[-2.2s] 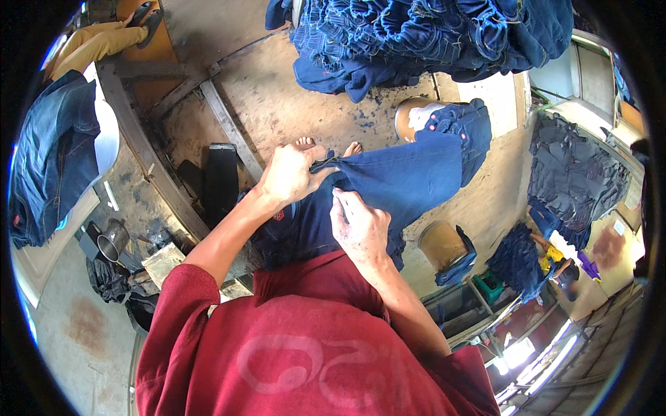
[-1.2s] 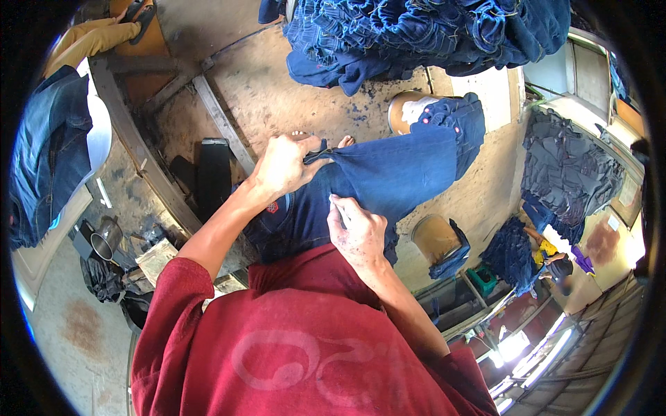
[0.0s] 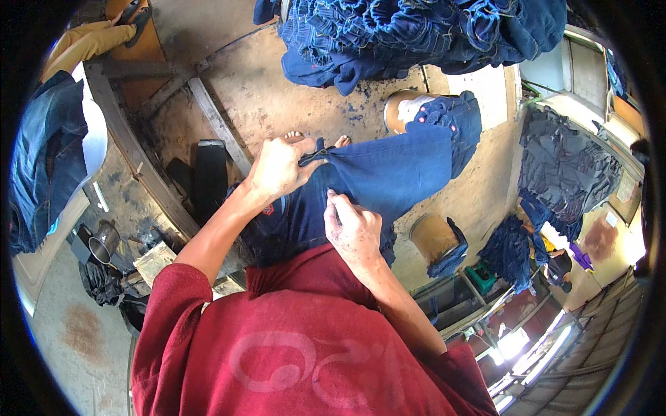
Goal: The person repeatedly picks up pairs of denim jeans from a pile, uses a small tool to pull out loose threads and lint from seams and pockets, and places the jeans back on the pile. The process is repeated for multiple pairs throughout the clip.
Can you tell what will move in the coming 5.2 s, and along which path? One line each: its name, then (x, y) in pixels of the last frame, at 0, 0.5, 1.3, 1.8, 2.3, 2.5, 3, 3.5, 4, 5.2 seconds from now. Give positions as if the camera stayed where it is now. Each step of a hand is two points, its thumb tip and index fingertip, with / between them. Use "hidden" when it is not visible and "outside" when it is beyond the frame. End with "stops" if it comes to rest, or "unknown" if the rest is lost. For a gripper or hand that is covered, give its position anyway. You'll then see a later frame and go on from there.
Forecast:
blue denim jeans with red patch: (359, 181) (360, 180) (345, 185) (356, 194) (353, 205) (355, 208) (355, 212) (352, 210) (351, 202) (346, 208)
small white and blue hand tool: (331, 192) (335, 193) (393, 210) (399, 243) (362, 280) (369, 271) (348, 275) (349, 270) (359, 258) (344, 268)
left hand: (319, 162)/(319, 145) (318, 163)/(313, 148) (268, 246)/(246, 241) (315, 255)/(317, 230) (313, 271)/(313, 247) (315, 275)/(316, 250) (319, 278)/(319, 249) (318, 276)/(319, 250) (315, 269)/(316, 243) (318, 270)/(319, 246)
right hand: (333, 205)/(333, 202) (333, 205)/(333, 200) (391, 212)/(388, 205) (398, 244)/(396, 240) (355, 280)/(364, 281) (358, 276)/(365, 277) (349, 277)/(354, 272) (352, 271)/(358, 270) (357, 264)/(361, 262) (345, 270)/(351, 265)

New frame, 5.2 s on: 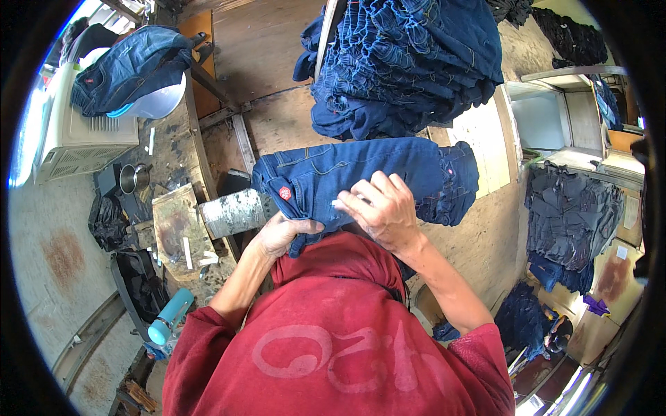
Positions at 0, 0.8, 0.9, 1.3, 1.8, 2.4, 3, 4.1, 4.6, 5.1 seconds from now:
blue denim jeans with red patch: (347, 174) (344, 169) (346, 169) (338, 174) (363, 165) (370, 170) (366, 172) (375, 173) (433, 157) (344, 183)
small white and blue hand tool: (339, 204) (339, 189) (339, 199) (349, 172) (406, 183) (421, 184) (418, 188) (468, 167) (438, 209) (409, 230)
left hand: (317, 229)/(321, 211) (314, 227)/(318, 206) (313, 227)/(316, 206) (305, 217)/(303, 200) (377, 187)/(371, 180) (406, 180)/(399, 183) (397, 182)/(391, 191) (345, 222)/(323, 218) (424, 141)/(423, 138) (279, 239)/(272, 219)
right hand: (340, 208)/(346, 200) (339, 199)/(345, 191) (341, 201)/(345, 191) (358, 178)/(363, 171) (402, 180)/(407, 177) (413, 182)/(412, 179) (409, 183)/(409, 183) (462, 159)/(462, 173) (424, 203)/(435, 206) (404, 221)/(396, 230)

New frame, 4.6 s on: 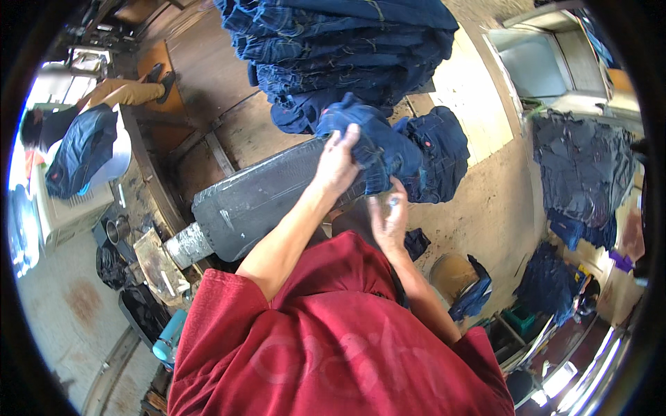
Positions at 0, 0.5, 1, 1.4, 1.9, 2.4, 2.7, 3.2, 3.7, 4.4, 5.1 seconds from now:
blue denim jeans with red patch: (373, 144) (293, 191) (303, 200) (308, 190) (316, 195) (316, 196) (315, 197) (316, 197) (313, 194) (299, 178) (287, 182)
small white and blue hand tool: (393, 202) (353, 235) (288, 212) (267, 183) (276, 193) (278, 195) (281, 207) (283, 197) (288, 197) (306, 185) (301, 202)
left hand: (351, 129)/(356, 125) (233, 260)/(229, 241) (302, 164)/(277, 157) (297, 136)/(276, 144) (297, 134)/(276, 144) (297, 134)/(277, 144) (297, 133)/(277, 144) (297, 134)/(276, 145) (294, 134)/(274, 141) (281, 215)/(272, 207) (277, 223)/(283, 227)
right hand: (374, 197)/(389, 198) (340, 227)/(341, 236) (291, 219)/(290, 207) (269, 192)/(267, 182) (280, 202)/(276, 196) (281, 204)/(279, 199) (282, 207)/(280, 203) (286, 205)/(285, 205) (291, 203)/(292, 196) (307, 190)/(311, 186) (297, 208)/(303, 203)

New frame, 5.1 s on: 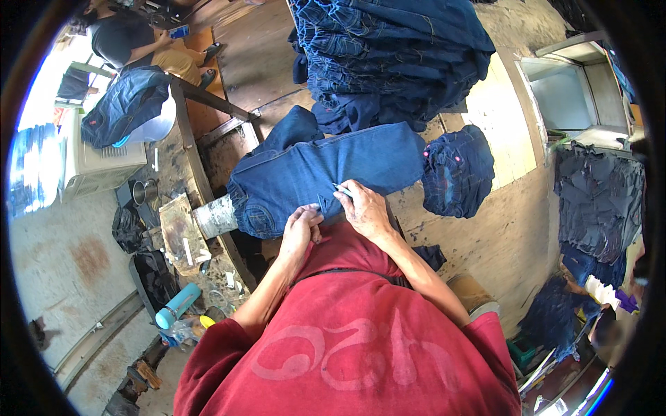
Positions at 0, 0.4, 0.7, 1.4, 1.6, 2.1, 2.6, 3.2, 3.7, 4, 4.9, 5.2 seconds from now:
blue denim jeans with red patch: (323, 175) (321, 175) (319, 176) (320, 174) (320, 172) (308, 174) (398, 167) outside (375, 9) (366, 7) (366, 7) hidden
blue denim jeans with red patch: (458, 172) (458, 172) (458, 172) (458, 172) (458, 172) (458, 172) (458, 172) (458, 172) (458, 172) (463, 166) (439, 151) (333, 174)
small white and blue hand tool: (341, 188) (337, 193) (335, 195) (332, 214) (361, 183) (422, 182) (500, 222) (598, 187) (456, 179) (460, 184) (381, 215) (431, 199)
left hand: (314, 205)/(319, 211) (314, 211)/(317, 216) (309, 220)/(312, 222) (306, 241)/(316, 200) (294, 217)/(299, 192) (232, 166)/(233, 157) (391, 141)/(383, 134) unknown
right hand: (337, 193)/(343, 189) (336, 197)/(340, 192) (336, 196)/(340, 192) (333, 208)/(344, 209) (366, 184)/(371, 186) (418, 162)/(411, 168) (496, 204)/(494, 207) (600, 169)/(594, 164) (450, 187)/(460, 183) (456, 188)/(462, 187) (375, 208)/(382, 204) (414, 187)/(406, 192)

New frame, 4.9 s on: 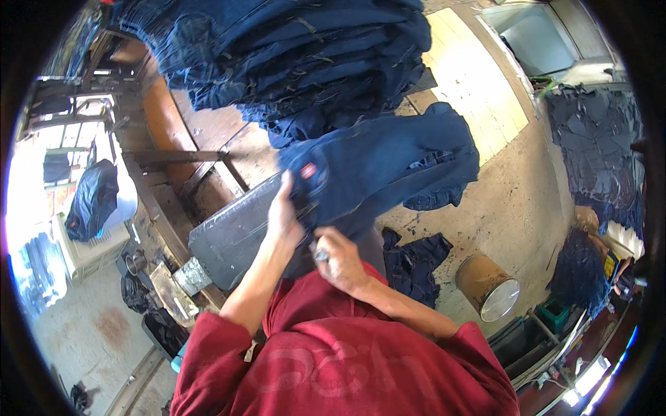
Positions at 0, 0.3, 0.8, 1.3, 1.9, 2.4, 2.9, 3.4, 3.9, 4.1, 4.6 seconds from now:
blue denim jeans with red patch: (369, 168) (279, 214) (292, 207) (323, 186) (287, 208) (312, 190) (267, 224) (290, 213) (283, 214) stops
small white and blue hand tool: (322, 255) (389, 213) hidden hidden (237, 238) (475, 142) (352, 200) (284, 205) (289, 207) (293, 223) (286, 198)
left hand: (286, 170)/(308, 167) (184, 235)/(199, 223) (187, 227)/(171, 228) (368, 219)/(374, 182) (378, 219)/(372, 198) (314, 220)/(299, 192) (250, 225)/(221, 202) (308, 165)/(287, 171) (305, 148)/(285, 162) stops
right hand: (314, 248)/(320, 243) (365, 206)/(362, 210) (424, 148)/(406, 147) (505, 113)/(490, 101) (236, 248)/(231, 239) (383, 109)/(421, 142) (344, 200)/(352, 198) (288, 213)/(284, 207) (292, 216)/(289, 210) (296, 223)/(292, 216) (290, 210)/(287, 205)

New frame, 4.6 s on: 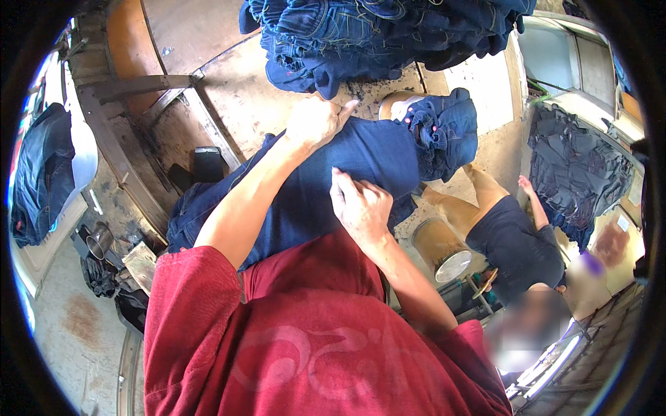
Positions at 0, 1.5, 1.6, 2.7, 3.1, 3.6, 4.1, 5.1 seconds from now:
blue denim jeans with red patch: (314, 183) (315, 185) (315, 185) (325, 177) (311, 198) (308, 189) stops
small white and blue hand tool: (335, 171) (342, 169) (342, 172) (453, 159) (466, 139) (278, 205) (277, 194) (284, 198)
left hand: (356, 106)/(326, 118) (355, 105)/(325, 121) (354, 105)/(325, 121) (282, 223)/(284, 194) (276, 187)/(259, 171) (274, 181)/(249, 167) (273, 174)/(276, 154) (271, 170)/(269, 158)
right hand: (339, 185)/(338, 179) (344, 177)/(347, 185) (344, 178)/(348, 185) (443, 143)/(437, 147) (455, 133)/(451, 141) (283, 212)/(280, 208) (276, 202)/(278, 205) (284, 202)/(286, 204)

